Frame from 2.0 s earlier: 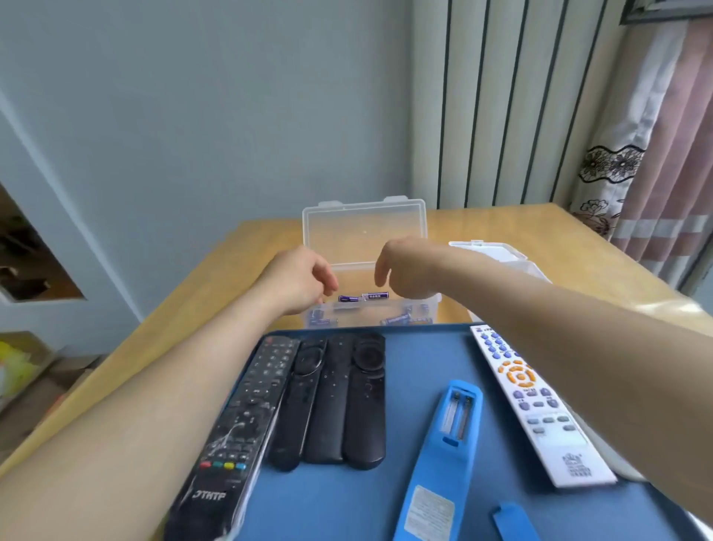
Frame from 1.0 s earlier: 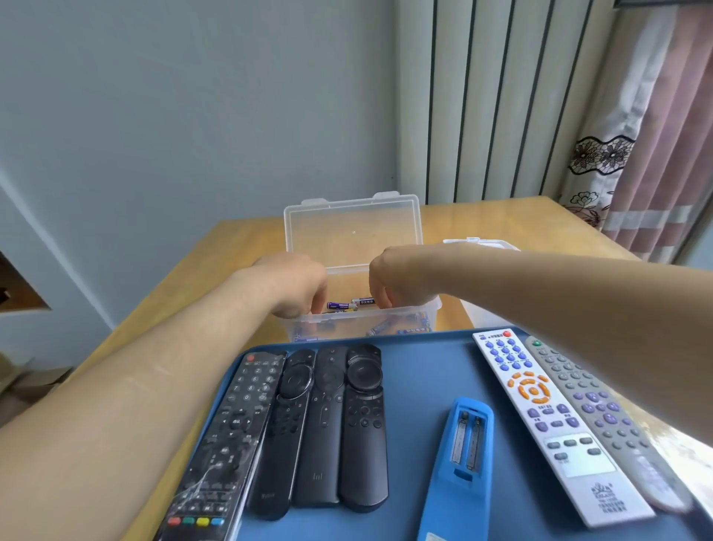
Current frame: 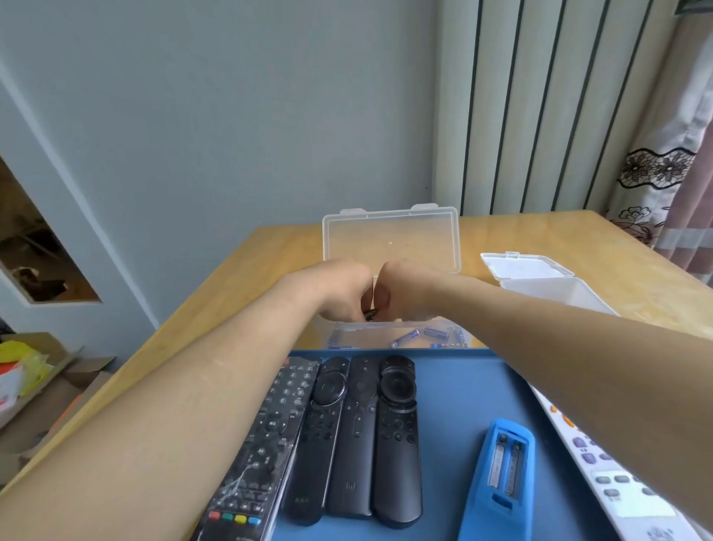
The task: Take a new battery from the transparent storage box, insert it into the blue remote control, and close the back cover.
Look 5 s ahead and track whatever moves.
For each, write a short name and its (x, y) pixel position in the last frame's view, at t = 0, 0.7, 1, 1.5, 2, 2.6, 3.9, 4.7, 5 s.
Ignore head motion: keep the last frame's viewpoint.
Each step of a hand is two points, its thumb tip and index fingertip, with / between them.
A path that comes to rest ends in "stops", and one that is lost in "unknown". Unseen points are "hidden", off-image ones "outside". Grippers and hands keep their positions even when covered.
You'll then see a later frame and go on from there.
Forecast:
blue remote control with white face: (500, 491) (500, 491) (500, 491) (500, 440) (492, 433) (453, 352) (458, 329) (436, 339) (449, 350)
black and gold battery: hidden (475, 385) (524, 400) (553, 429) (517, 461) (487, 400) (503, 401) (479, 402) (476, 420)
left hand: (359, 322)/(351, 316) (470, 398)/(456, 384) (544, 506)/(494, 412) (480, 493)/(503, 432) (488, 475)/(511, 412) (475, 397)/(474, 374) (451, 412)/(501, 380) (456, 393)/(469, 367) (457, 392)/(483, 375)
right hand: (378, 312)/(385, 311) (475, 352)/(459, 383) (530, 399)/(516, 410) (555, 449)/(556, 445) (513, 434)/(536, 434) (517, 389)/(502, 395) (528, 383)/(509, 372) (484, 417)/(489, 398) (475, 425)/(480, 408)

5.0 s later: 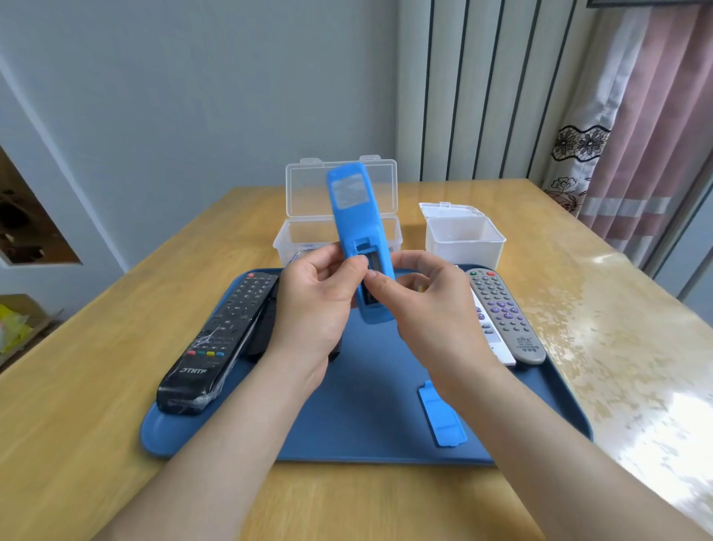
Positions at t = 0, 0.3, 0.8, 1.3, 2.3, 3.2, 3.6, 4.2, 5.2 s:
blue remote control with white face: (362, 241) (341, 261) (367, 275) (356, 254) (368, 242) (421, 233) (411, 236) (452, 239) (400, 274)
blue battery cover: (442, 415) (442, 415) (442, 415) (442, 415) (442, 415) (442, 415) (442, 415) (441, 413) (371, 276)
black and gold battery: (369, 274) (339, 283) hidden hidden (374, 263) (385, 259) (370, 268) (428, 273) (423, 304)
black and gold battery: (417, 286) (415, 292) (391, 267) (352, 280) (363, 261) (392, 269) (376, 277) (437, 277) (432, 301)
left hand: (359, 259)/(378, 249) (337, 262)/(355, 254) (368, 294)/(392, 266) (352, 254)/(375, 251) (363, 269)/(390, 240) (382, 285)/(383, 250) (367, 288)/(374, 261) (462, 430)/(443, 374) (384, 269)/(378, 243)
right hand: (364, 271)/(370, 264) (408, 291)/(397, 244) (387, 268)/(383, 241) (373, 293)/(367, 283) (357, 283)/(392, 251) (408, 243)/(396, 252) (387, 255)/(387, 254) (436, 259)/(437, 243) (386, 294)/(375, 272)

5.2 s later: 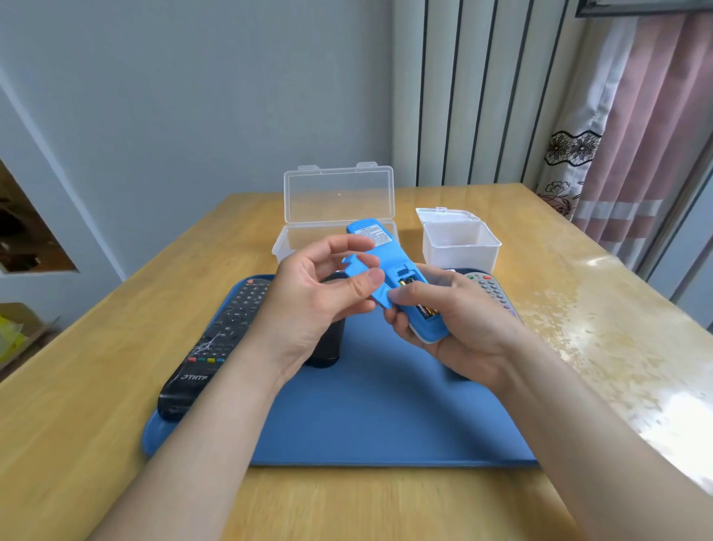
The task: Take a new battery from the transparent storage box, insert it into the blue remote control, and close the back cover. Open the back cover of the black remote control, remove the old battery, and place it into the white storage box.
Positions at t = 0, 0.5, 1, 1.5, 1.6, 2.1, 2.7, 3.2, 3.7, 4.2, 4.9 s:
blue remote control with white face: (399, 279) (391, 277) (385, 278) (386, 276) (389, 274) (409, 258) (403, 319) (417, 311) (411, 290) (408, 285) (408, 285)
blue battery cover: (370, 281) (385, 287) (390, 294) (393, 299) (396, 297) (414, 286) hidden hidden hidden hidden hidden
black and gold battery: (421, 308) (402, 316) hidden hidden hidden hidden hidden hidden hidden hidden hidden
black and gold battery: (430, 306) (412, 311) hidden hidden hidden hidden hidden hidden hidden hidden hidden
rounded black remote control: (326, 346) (326, 346) (326, 346) (326, 346) (326, 346) (326, 346) (326, 346) (326, 346) (335, 293) (343, 381) (365, 314)
left hand: (383, 275)/(376, 249) (391, 258)/(377, 253) (392, 265)/(389, 258) (397, 269)/(395, 257) (399, 270)/(395, 254) (415, 281)/(407, 261) (397, 321)/(412, 316) (432, 345)/(416, 314) (365, 328)/(338, 321) (371, 332)/(352, 337) (385, 306)/(371, 243)
right hand: (385, 298)/(374, 277) (411, 236)/(358, 266) (407, 238)/(356, 264) (406, 239)/(354, 262) (411, 241)/(361, 258) (421, 255)/(384, 256) (422, 304)/(420, 277) (451, 317)/(443, 317) (411, 311)/(418, 321) (382, 318)/(358, 319) (361, 285)/(336, 293)

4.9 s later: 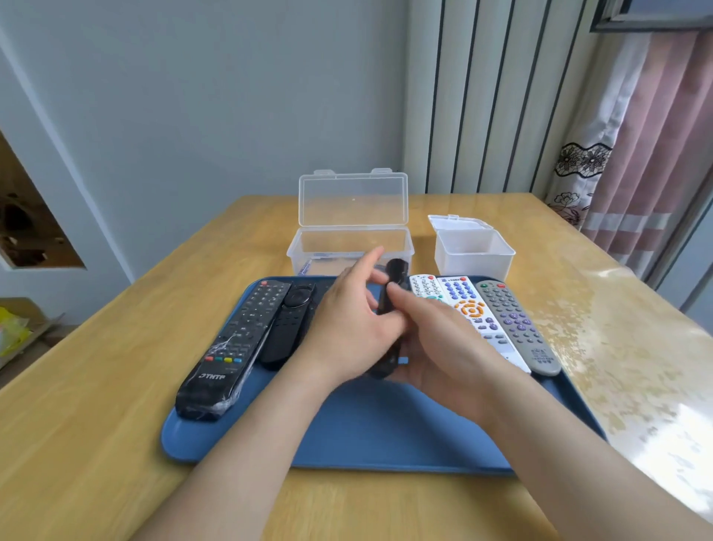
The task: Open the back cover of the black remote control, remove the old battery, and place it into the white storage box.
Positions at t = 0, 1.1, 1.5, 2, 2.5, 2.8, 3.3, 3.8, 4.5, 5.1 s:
rounded black remote control: (390, 318) (405, 287) (409, 300) (400, 305) (433, 292) (426, 293) (398, 339) (415, 294) (412, 242) (429, 254)
black battery cover: hidden (417, 318) (418, 333) (406, 343) (424, 320) (419, 318) (353, 351) (367, 404) stops
purple battery: hidden hidden hidden hidden hidden hidden (390, 375) (401, 322) (406, 291) hidden
purple battery: hidden hidden hidden hidden hidden hidden (400, 375) (412, 325) (416, 301) (430, 306)
left hand: (404, 311)/(389, 248) (392, 261)/(416, 273) (401, 280)/(422, 275) (391, 274)/(409, 283) (452, 359)/(438, 273) (436, 344)/(429, 279) (338, 342)/(346, 357) (412, 302)/(403, 289) (409, 295)/(412, 260) (429, 313)/(419, 290)
right hand: (380, 289)/(356, 297) (399, 275)/(380, 273) (410, 264)/(376, 284) (390, 279)/(374, 286) (435, 254)/(402, 264) (436, 271)/(403, 276) (399, 303)/(406, 268) (424, 271)/(410, 273) (401, 279)/(381, 266) (417, 287)/(394, 274)

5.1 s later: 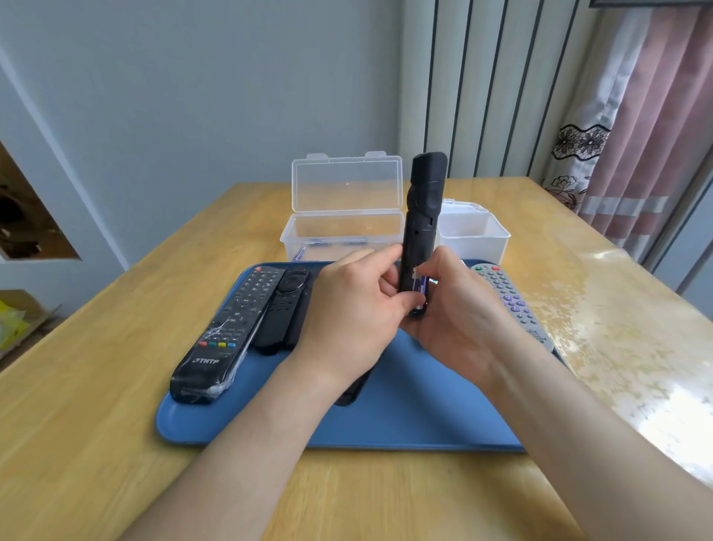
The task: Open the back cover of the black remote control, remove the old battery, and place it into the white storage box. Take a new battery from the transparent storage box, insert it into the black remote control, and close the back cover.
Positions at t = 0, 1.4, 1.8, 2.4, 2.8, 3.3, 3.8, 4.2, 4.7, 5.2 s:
rounded black remote control: (421, 234) (420, 288) (426, 309) (428, 322) (414, 342) (396, 364) stops
purple battery: hidden (371, 273) (377, 285) (384, 292) (378, 252) (361, 289) hidden hidden hidden hidden
purple battery: (423, 288) (427, 233) (427, 254) (436, 262) (401, 276) (373, 271) hidden hidden hidden hidden
left hand: (422, 294)/(412, 272) (423, 255)/(407, 274) (434, 267)/(403, 300) (436, 281)/(415, 278) (385, 250)/(388, 256) (372, 253)/(387, 248) (451, 204)/(458, 220) (416, 197)/(438, 190) (350, 234)/(352, 238) (306, 226)/(325, 235)
right hand: (409, 269)/(386, 256) (417, 228)/(394, 232) (421, 239)/(405, 259) (436, 254)/(411, 263) (393, 267)/(389, 256) (416, 264)/(397, 250) (454, 214)/(440, 214) (476, 208)/(453, 196) (384, 219)/(373, 230) (387, 229)/(377, 236)

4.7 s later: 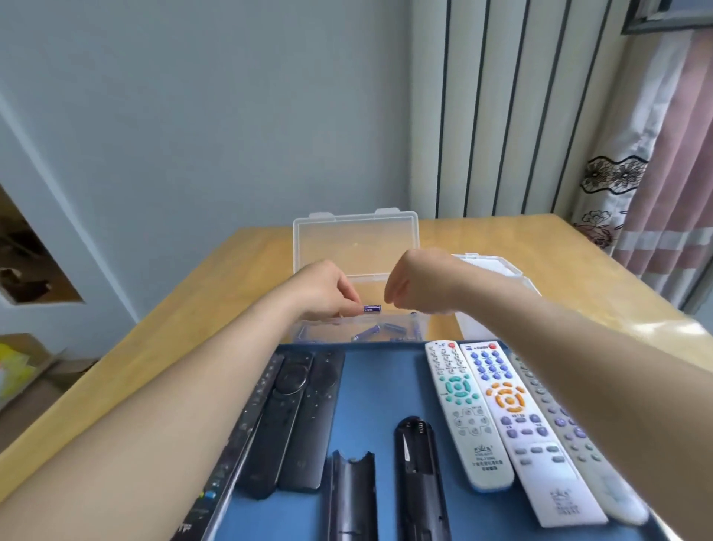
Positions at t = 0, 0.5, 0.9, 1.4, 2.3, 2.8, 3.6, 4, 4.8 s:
rounded black remote control: (421, 483) (421, 483) (421, 483) (421, 483) (421, 483) (421, 483) (421, 483) (420, 498) (417, 505)
purple battery: hidden hidden hidden hidden (311, 317) (308, 280) hidden hidden hidden
purple battery: hidden hidden hidden hidden hidden (342, 268) (391, 448) (374, 416) (368, 392)
left hand: (360, 309)/(363, 314) (309, 297)/(331, 305) (327, 319)/(329, 319) (325, 325)/(326, 334) (291, 323)/(322, 314) (311, 256)/(311, 257) (379, 410)/(385, 410) (317, 374)/(357, 377) (355, 382)/(371, 378)
right hand: (400, 293)/(388, 303) (403, 298)/(391, 302) (369, 303)/(357, 301) (355, 309)/(355, 316) (322, 318)/(317, 315) (345, 262)/(343, 270) (389, 395)/(405, 425) (394, 452)/(409, 426) (369, 492)/(410, 480)

